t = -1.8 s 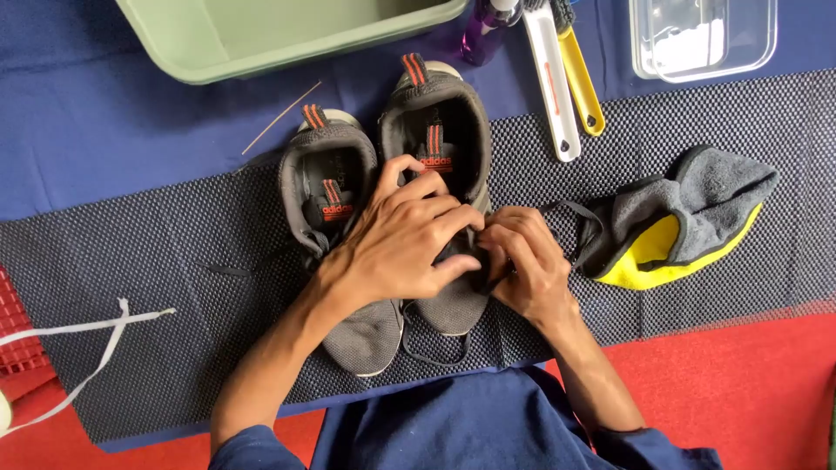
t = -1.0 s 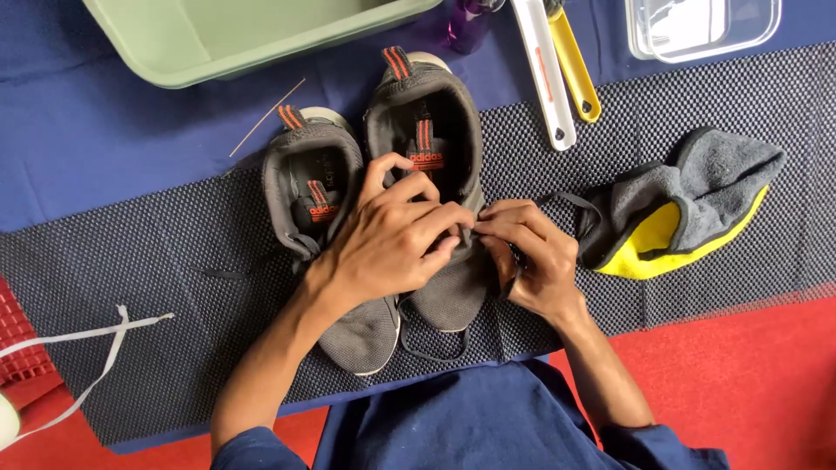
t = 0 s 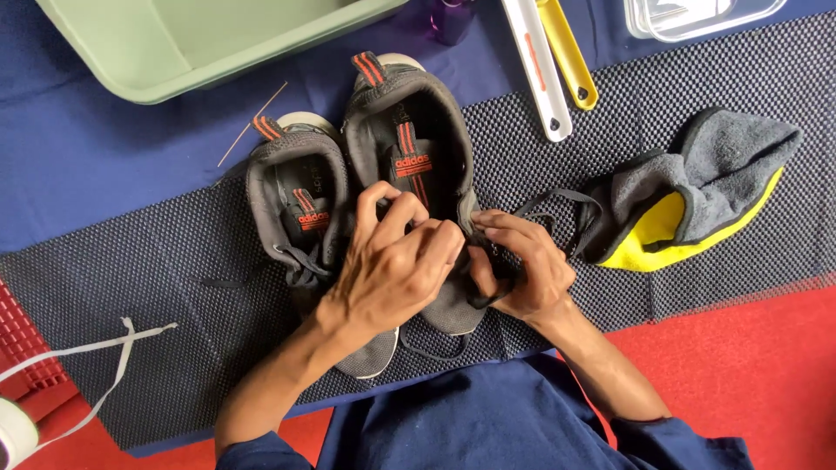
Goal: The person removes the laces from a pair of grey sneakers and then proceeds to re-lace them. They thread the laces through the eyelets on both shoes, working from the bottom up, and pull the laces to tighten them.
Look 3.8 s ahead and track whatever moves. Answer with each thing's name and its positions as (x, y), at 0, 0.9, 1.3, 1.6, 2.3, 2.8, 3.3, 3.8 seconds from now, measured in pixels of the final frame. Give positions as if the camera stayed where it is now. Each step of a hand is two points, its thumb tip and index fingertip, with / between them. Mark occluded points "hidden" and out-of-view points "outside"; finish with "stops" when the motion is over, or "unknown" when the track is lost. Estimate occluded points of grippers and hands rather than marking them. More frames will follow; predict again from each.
left hand: (445, 231)/(441, 257) (442, 230)/(446, 261) (450, 236)/(472, 225) (461, 239)/(459, 239) (457, 245)/(467, 228) (457, 248)/(464, 222) (448, 248)/(465, 230) (431, 239)/(467, 220)
right hand: (468, 243)/(487, 228) (483, 231)/(481, 233) (475, 226)/(471, 228) (475, 227)/(472, 231) (472, 226)/(468, 234) (464, 231)/(462, 234) (464, 233)/(467, 235) (474, 227)/(471, 232)

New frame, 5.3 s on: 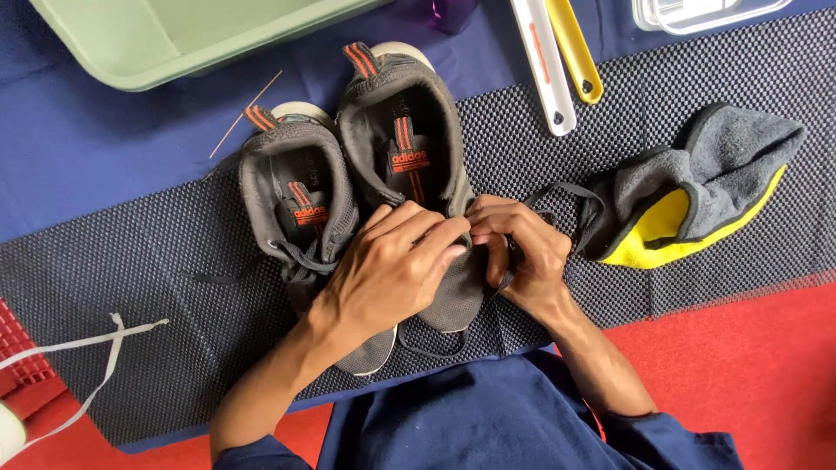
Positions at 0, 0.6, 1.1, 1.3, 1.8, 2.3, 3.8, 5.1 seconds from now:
dark grey shoelace: (512, 268) (560, 206) (561, 201) (522, 278) (528, 273) (521, 268) (524, 262) (546, 272)
left hand: (461, 248)/(470, 223) (454, 241)/(478, 224) (455, 236)/(474, 221) (449, 238)/(473, 234) (440, 223)/(468, 227) (444, 220)/(473, 213) (463, 233)/(469, 249) (405, 239)/(422, 231)
right hand: (471, 232)/(471, 233) (481, 229)/(470, 233) (468, 240)/(465, 226) (471, 246)/(471, 235) (474, 235)/(475, 231) (473, 225)/(476, 233) (474, 245)/(476, 232) (503, 249)/(506, 207)

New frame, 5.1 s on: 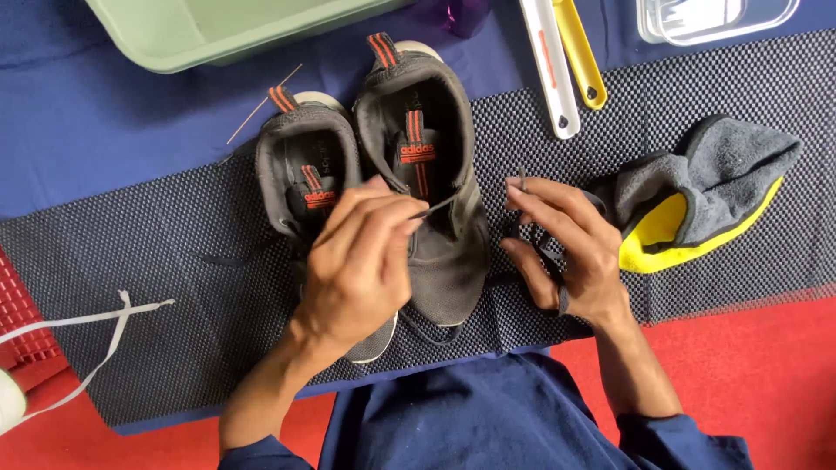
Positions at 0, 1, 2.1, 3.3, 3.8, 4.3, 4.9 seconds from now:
dark grey shoelace: (543, 255) (501, 256) (499, 240) (484, 253) (410, 261) (278, 274) (357, 323)
left hand: (410, 216)/(426, 210) (388, 222)/(400, 213) (455, 230)/(457, 229) (404, 231)/(412, 228) (341, 301)/(434, 232) outside (371, 408)/(410, 262)
right hand: (503, 235)/(508, 193) (462, 265)/(522, 228) (438, 315)/(439, 316) (413, 311)/(407, 294) (387, 360)/(366, 320) (541, 276)/(520, 270) (401, 311)/(430, 285)

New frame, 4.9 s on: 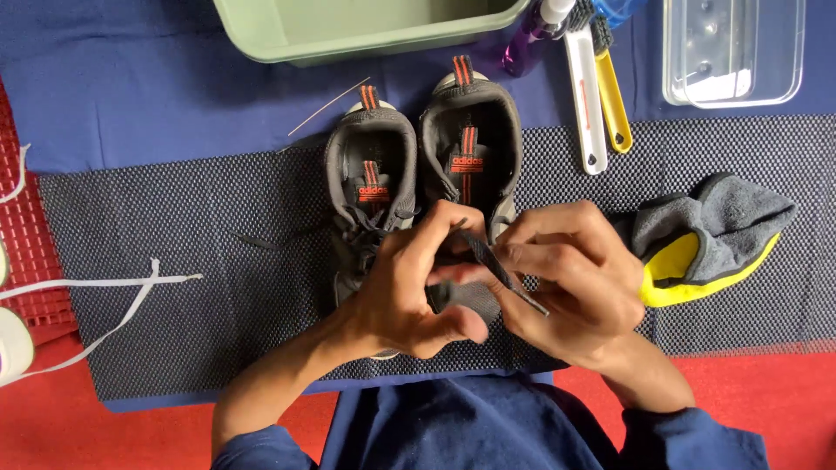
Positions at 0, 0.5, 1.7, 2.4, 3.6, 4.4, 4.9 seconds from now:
dark grey shoelace: (481, 251) (364, 222) (137, 176) (161, 179) stops
dark grey shoelace: (366, 235) (366, 235) (366, 235) (366, 235) (365, 246) (383, 237) (369, 241)
left hand: (475, 329)/(483, 238) (302, 152)/(369, 179) (238, 182)/(222, 158) (383, 265)/(337, 220) (367, 254)/(350, 223) (370, 210)/(370, 188) (345, 209)/(339, 208)
right hand: (477, 275)/(506, 254) (401, 268)/(400, 246) (382, 276)/(387, 282) (414, 238)/(411, 213) (387, 221)/(365, 197) (432, 187)/(388, 194) (398, 189)/(363, 198)

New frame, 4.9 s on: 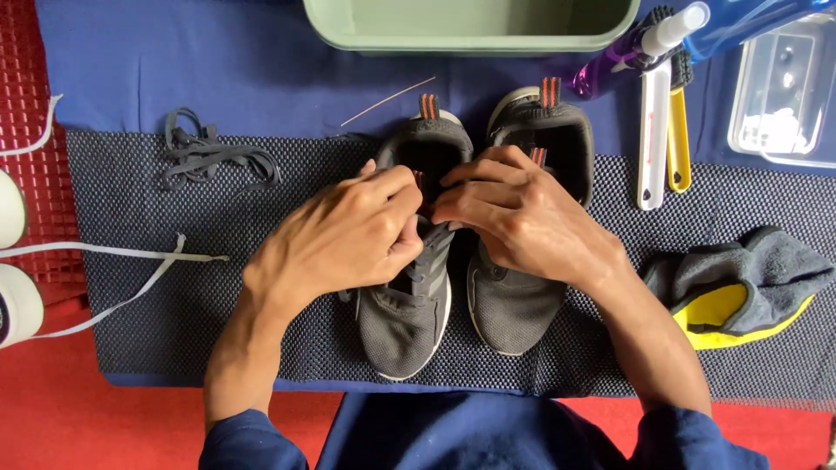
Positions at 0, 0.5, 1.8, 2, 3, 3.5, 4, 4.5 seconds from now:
grey sneaker with orange stripes: (414, 244) (410, 254) (406, 254) (402, 260) (403, 258) stops
dark grey shoelace: (423, 255) (406, 243) (415, 242) (411, 251) (404, 243) (422, 228) (420, 251) (438, 261)
left hand: (410, 221)/(402, 218) (362, 189)/(358, 199) (420, 213)/(413, 220) (409, 202)/(402, 214) (400, 199)/(383, 206) (430, 228)/(416, 191) (417, 223)/(429, 199) (418, 201)/(425, 198)
right hand: (470, 208)/(434, 214) (472, 215)/(443, 219) (480, 215)/(447, 220) (469, 216)/(442, 217) (447, 221)/(455, 226) (452, 223)/(467, 217) (456, 242)/(452, 238) (478, 321)/(459, 274)

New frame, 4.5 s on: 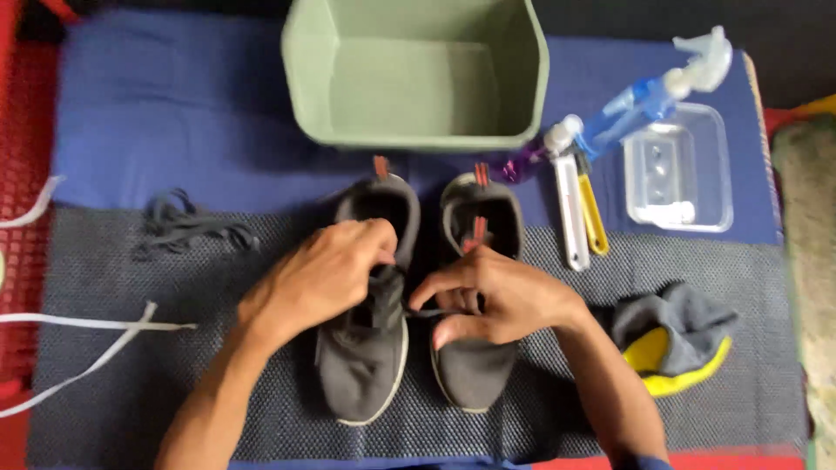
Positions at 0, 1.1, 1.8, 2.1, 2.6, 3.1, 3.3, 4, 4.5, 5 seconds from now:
dark grey shoelace: (398, 303) (395, 289) (387, 276) (404, 288) (401, 290) (396, 293) (401, 289) (389, 296) (367, 284) (382, 298)
left hand: (381, 256)/(387, 255) (388, 255)/(385, 262) (348, 220)/(355, 221) (395, 273)/(404, 255) (398, 269)/(392, 277) (398, 280)/(382, 289) (385, 279)/(383, 280) (400, 278)/(399, 257) (357, 232)/(353, 231) (391, 273)/(395, 259)
right hand: (431, 345)/(416, 310) (413, 280)/(397, 257) (425, 258)/(401, 250) (412, 284)/(401, 271) (415, 284)/(402, 277) (417, 280)/(402, 278) (419, 280)/(400, 274) (420, 271)/(403, 275) (422, 271)/(401, 275) (418, 275)/(409, 281)

